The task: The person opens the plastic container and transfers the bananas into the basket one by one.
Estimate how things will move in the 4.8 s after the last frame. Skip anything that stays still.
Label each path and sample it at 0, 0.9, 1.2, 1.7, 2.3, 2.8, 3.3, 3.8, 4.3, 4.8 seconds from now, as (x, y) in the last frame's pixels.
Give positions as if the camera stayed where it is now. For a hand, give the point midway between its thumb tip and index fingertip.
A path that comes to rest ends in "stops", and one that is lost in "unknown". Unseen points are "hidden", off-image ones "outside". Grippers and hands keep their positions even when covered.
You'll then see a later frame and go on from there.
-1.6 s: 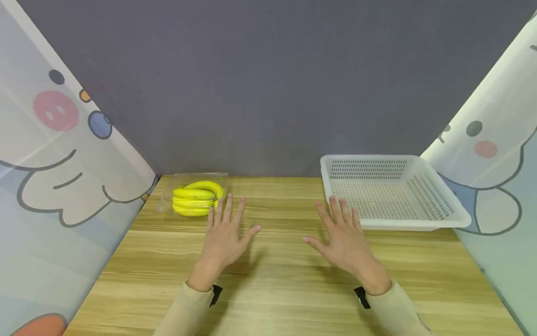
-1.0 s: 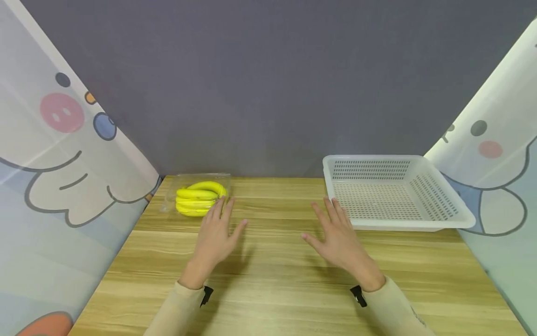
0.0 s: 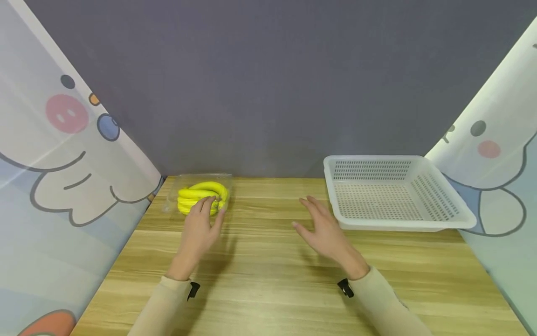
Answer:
clear plastic clamshell container of bananas: (200, 194) (200, 194) (200, 194) (200, 194) (200, 194) (200, 194) (202, 195) (205, 195) (210, 197) (218, 200)
left hand: (215, 206) (197, 197) (191, 196) (182, 194) (170, 192) (166, 193) (168, 194) (171, 196) (178, 197) (184, 200)
right hand: (297, 213) (282, 211) (278, 210) (272, 206) (268, 205) (268, 204) (267, 205) (259, 203) (255, 203) (251, 203)

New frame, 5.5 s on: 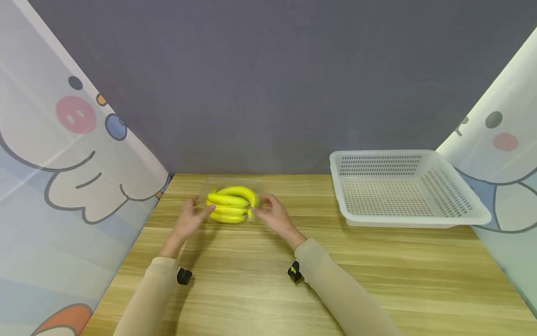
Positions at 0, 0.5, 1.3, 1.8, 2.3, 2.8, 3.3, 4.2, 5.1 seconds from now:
clear plastic clamshell container of bananas: (232, 202) (236, 202) (249, 203) (255, 205) (263, 206) (269, 208) (274, 209) (283, 215) (288, 220)
left hand: (200, 202) (206, 204) (221, 208) (228, 209) (235, 211) (241, 212) (246, 213) (255, 219) (261, 224)
right hand: (254, 204) (256, 205) (269, 206) (277, 207) (286, 209) (293, 210) (298, 212) (311, 220) (319, 225)

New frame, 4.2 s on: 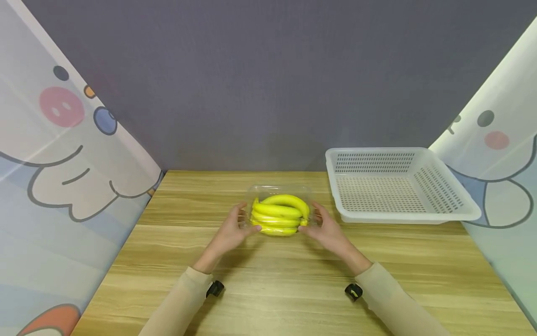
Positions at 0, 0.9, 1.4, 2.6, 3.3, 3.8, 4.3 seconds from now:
clear plastic clamshell container of bananas: (279, 212) (284, 217) (286, 221) (289, 226) (293, 229) stops
left hand: (251, 217) (257, 221) (258, 225) (261, 232) (265, 234) stops
right hand: (307, 217) (315, 222) (317, 226) (322, 233) (326, 236) (327, 237) (319, 245)

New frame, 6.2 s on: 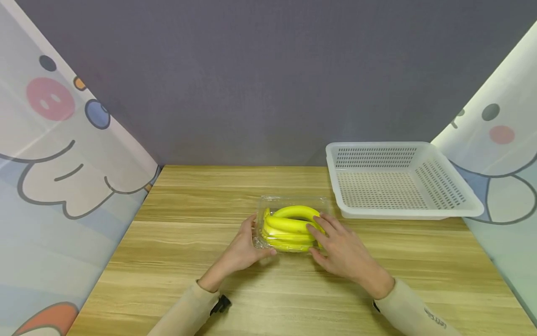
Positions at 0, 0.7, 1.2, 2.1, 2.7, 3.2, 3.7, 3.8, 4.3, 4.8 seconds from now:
right hand: (310, 242) (310, 240) (312, 238) (312, 233) (313, 227) (315, 221) (318, 214) (318, 213) (323, 207) (324, 200)

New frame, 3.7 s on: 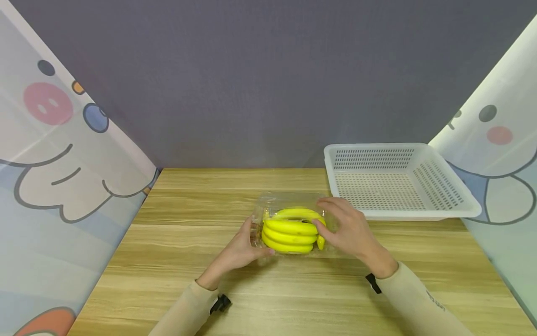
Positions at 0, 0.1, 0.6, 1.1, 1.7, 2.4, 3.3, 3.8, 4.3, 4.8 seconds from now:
right hand: (316, 216) (317, 215) (321, 209) (322, 201) (321, 195) (323, 185) (321, 175) (320, 171) (321, 167) (321, 164)

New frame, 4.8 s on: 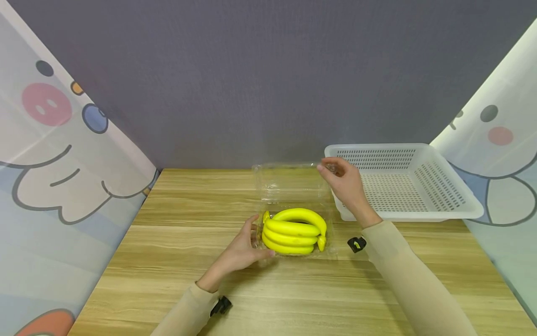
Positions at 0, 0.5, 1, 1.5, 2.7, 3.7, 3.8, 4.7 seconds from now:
right hand: (322, 165) (322, 162) (325, 162) (326, 162) (333, 162) (332, 169) (332, 169) (325, 179)

